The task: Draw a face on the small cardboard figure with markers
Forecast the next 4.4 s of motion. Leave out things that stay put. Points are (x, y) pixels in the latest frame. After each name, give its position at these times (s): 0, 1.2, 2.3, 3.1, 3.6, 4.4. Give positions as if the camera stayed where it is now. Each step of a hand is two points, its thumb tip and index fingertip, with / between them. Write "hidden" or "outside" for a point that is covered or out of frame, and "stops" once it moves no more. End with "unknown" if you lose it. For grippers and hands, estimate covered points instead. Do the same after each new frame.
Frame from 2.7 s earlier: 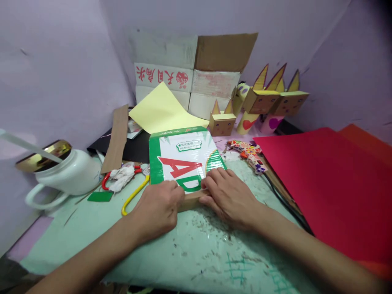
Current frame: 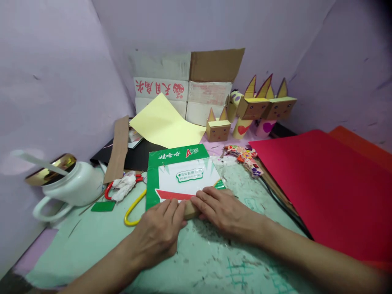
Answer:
green and white printed cardboard sheet: (184, 180) (180, 169) (190, 194) (186, 189) (183, 178) (184, 178)
left hand: (181, 216)/(186, 205) (176, 195)/(177, 193) (173, 237)/(184, 215) (182, 212)/(184, 198) (179, 188)/(176, 200) (178, 194)/(178, 183)
right hand: (202, 208)/(192, 200) (190, 195)/(194, 192) (179, 247)/(197, 220) (186, 219)/(196, 206) (184, 198)/(192, 192) (182, 209)/(185, 179)

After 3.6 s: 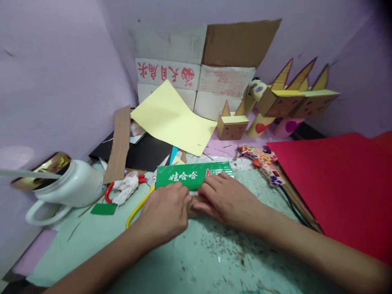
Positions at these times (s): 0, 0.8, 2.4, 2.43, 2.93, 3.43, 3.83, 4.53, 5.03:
green and white printed cardboard sheet: (192, 184) (193, 184) (202, 203) (202, 203) (207, 189) (208, 196) (215, 200) (218, 202) (277, 206)
left hand: (187, 197)/(184, 209) (186, 201)/(185, 189) (167, 210)/(176, 200) (167, 211)/(177, 200) (180, 195)/(186, 184) (184, 214)/(191, 199) (188, 211)/(193, 197) (183, 219)/(194, 206) (250, 282)/(247, 250)
right hand: (192, 207)/(202, 200) (189, 219)/(194, 183) (229, 209)/(223, 197) (228, 207)/(222, 195) (233, 200)/(226, 190) (231, 210)/(227, 198) (241, 200)/(232, 189) (252, 204)/(243, 194) (288, 170)/(250, 148)

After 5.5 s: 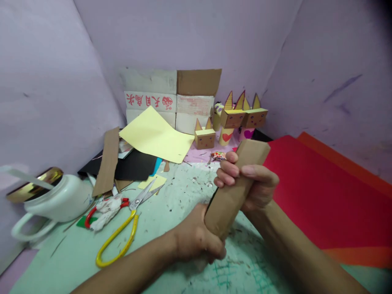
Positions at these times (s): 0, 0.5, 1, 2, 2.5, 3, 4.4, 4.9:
green and white printed cardboard sheet: (234, 192) (227, 175) (235, 192) (202, 195) (194, 207) (181, 204) (179, 214) (177, 210)
left hand: (231, 262)/(222, 236) (222, 238)/(216, 231) (228, 260)/(224, 239) (189, 182)/(194, 185) (177, 181)/(177, 190) (161, 159)/(163, 162) (161, 157)/(167, 147) (165, 205)/(172, 190)
right hand: (234, 163)/(218, 157) (211, 184)/(211, 174) (251, 158)/(245, 153) (212, 161)/(196, 169) (211, 159)/(213, 148) (233, 219)/(225, 205) unknown

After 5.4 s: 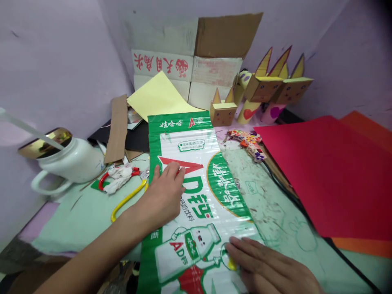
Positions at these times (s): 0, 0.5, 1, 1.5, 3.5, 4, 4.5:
green and white printed cardboard sheet: (191, 196) (186, 176) (186, 174) (188, 171) (184, 158) stops
left hand: (179, 186)/(184, 172) (173, 180)/(180, 168) (159, 207)/(161, 210) (143, 217)/(143, 226) (147, 197)/(155, 195) unknown
right hand: (255, 273)/(236, 276) (241, 225)/(227, 228) (253, 209)/(253, 209) (246, 207)/(250, 211) unknown

